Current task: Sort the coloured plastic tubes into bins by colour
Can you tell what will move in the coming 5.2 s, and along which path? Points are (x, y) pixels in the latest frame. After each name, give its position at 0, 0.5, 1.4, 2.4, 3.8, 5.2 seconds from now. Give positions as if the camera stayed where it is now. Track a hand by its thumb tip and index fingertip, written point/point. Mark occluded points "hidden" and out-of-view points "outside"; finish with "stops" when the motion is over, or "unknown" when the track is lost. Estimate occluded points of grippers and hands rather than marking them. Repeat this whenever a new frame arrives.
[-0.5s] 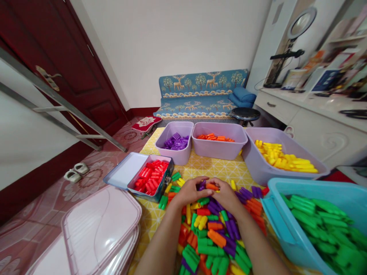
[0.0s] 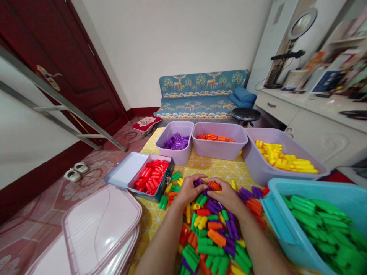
purple plastic tube piece: (199, 183) (195, 173) (187, 153) hidden hidden hidden
purple plastic tube piece: hidden hidden hidden (207, 181) (202, 171) hidden
left hand: (207, 186)/(208, 177) (206, 179)/(207, 178) (189, 155)/(188, 150) (206, 184)/(211, 176) (203, 174)/(202, 173) (201, 185)/(206, 181)
right hand: (209, 192)/(206, 182) (208, 195)/(204, 189) (211, 181)/(210, 181) (208, 184)/(207, 179) (215, 178)/(211, 178) (212, 180)/(209, 179)

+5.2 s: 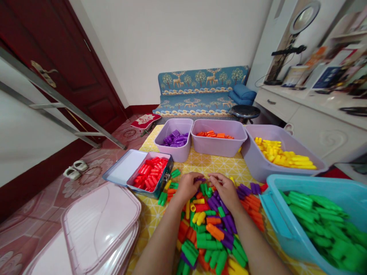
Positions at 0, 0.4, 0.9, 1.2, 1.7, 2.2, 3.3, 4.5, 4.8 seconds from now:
orange plastic tube piece: hidden hidden (209, 182) (209, 182) (209, 182) (204, 180) (199, 172) hidden hidden
left hand: (200, 182)/(205, 177) (205, 177)/(206, 182) (206, 179)/(207, 181) (206, 179)/(207, 180) (206, 180)/(207, 181) (210, 185)/(210, 175) (201, 173)/(202, 170) (199, 175)/(202, 170) (203, 185)/(206, 171)
right hand: (211, 177)/(208, 176) (210, 179)/(207, 175) (226, 188)/(234, 180) (231, 181)/(234, 175) (228, 181)/(235, 174) (214, 185)/(209, 174) (207, 181)/(208, 171) (213, 178)/(216, 166) (205, 182)/(202, 175)

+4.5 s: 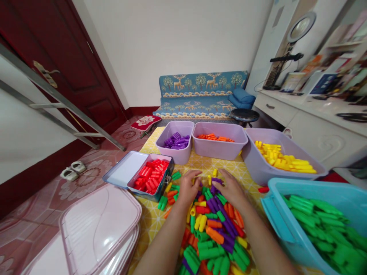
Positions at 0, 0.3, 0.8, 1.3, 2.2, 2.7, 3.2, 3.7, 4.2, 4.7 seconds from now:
pile of mixed coloured tubes: (210, 227) (209, 227) (208, 227) (210, 225) (210, 209) (210, 208) (209, 208) (214, 206) stops
left hand: (201, 178)/(203, 173) (204, 188)/(208, 174) (206, 181)/(208, 177) (201, 257)/(185, 206) (205, 225)/(207, 201) (204, 225)/(207, 201) (205, 225)/(206, 201) (217, 220)/(216, 194) (202, 182)/(205, 169) (204, 185)/(212, 170)
right hand: (214, 181)/(217, 169) (207, 185)/(203, 177) (208, 236)/(206, 201) (236, 253)/(242, 213) (219, 250)/(213, 211) (219, 250)/(213, 210) (216, 245)/(214, 210) (222, 224)/(222, 203) (221, 186)/(218, 186) (213, 186)/(209, 176)

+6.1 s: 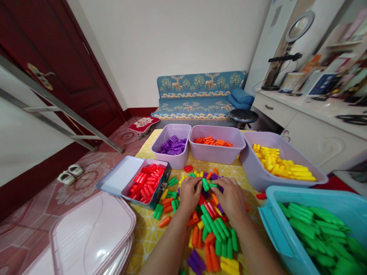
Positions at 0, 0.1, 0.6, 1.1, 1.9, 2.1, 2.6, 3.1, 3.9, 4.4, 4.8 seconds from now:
green plastic tube piece: (213, 186) (218, 178) (285, 176) hidden hidden hidden hidden hidden hidden hidden hidden
red plastic tube piece: hidden hidden hidden hidden (201, 198) (201, 198) (201, 198) (201, 197) (198, 188) (196, 184) (191, 181)
red plastic tube piece: (210, 209) (210, 209) (210, 209) (210, 209) (210, 209) (210, 209) (211, 206) (213, 205) (208, 200) (204, 194) (208, 195)
left hand: (201, 183)/(204, 179) (201, 184)/(205, 182) (202, 184)/(205, 183) (202, 185)/(205, 183) (199, 180)/(203, 179) (200, 180)/(200, 171) (200, 192)/(203, 192) (201, 190)/(203, 191) (205, 188)/(204, 184) (193, 175)/(193, 174) (189, 174)/(188, 174)
right hand: (214, 186)/(212, 183) (218, 180)/(218, 177) (292, 182)/(276, 172) (221, 178)/(220, 175) (208, 192)/(209, 193) (208, 192)/(209, 194) (209, 187)/(208, 189) (207, 189)/(205, 186) (206, 193)/(203, 191) (211, 189)/(209, 187) (207, 192)/(207, 195)

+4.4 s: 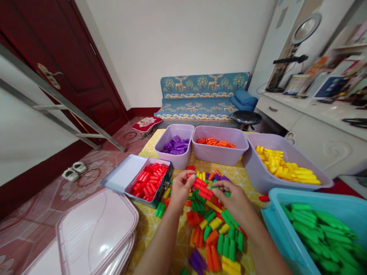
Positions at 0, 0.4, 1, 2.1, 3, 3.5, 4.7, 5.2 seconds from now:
green plastic tube piece: hidden hidden hidden hidden (197, 179) (216, 183) hidden hidden
left hand: (196, 175)/(196, 175) (192, 173)/(190, 174) (195, 175)/(194, 176) (217, 205)/(215, 195) (199, 180)/(201, 180) (204, 188)/(203, 192) (161, 167)/(166, 166) (188, 178)/(190, 172)
right hand: (213, 189)/(211, 188) (210, 192)/(210, 195) (209, 188)/(208, 193) (222, 181)/(222, 175) (215, 186)/(215, 188) (215, 183)/(214, 183) (208, 189)/(207, 187) (208, 190)/(206, 188)

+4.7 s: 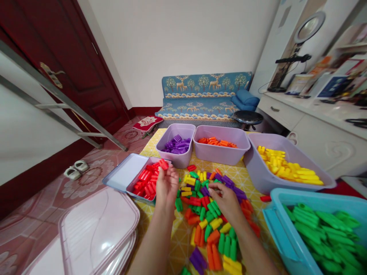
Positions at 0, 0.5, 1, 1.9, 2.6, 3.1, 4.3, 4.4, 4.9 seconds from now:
yellow plastic tube piece: (186, 192) (186, 192) (201, 184) hidden hidden hidden hidden hidden hidden
orange plastic tube piece: hidden hidden hidden (222, 199) (222, 199) (221, 208) (210, 193) (209, 189) (217, 181)
left hand: (162, 166)/(167, 164) (189, 177)/(191, 171) (200, 180)/(203, 180) (199, 186)/(199, 178) (219, 207)/(218, 200) (214, 209)/(223, 203) (208, 188)/(208, 186) (212, 196)/(212, 188) (206, 193)/(212, 184)
right hand: (209, 189)/(208, 186) (209, 189)/(207, 187) (208, 188)/(208, 180) (220, 182)/(220, 176) (218, 186)/(220, 180) (218, 189)/(218, 183) (213, 188)/(211, 191) (213, 185)/(213, 189) (220, 181)/(221, 180)

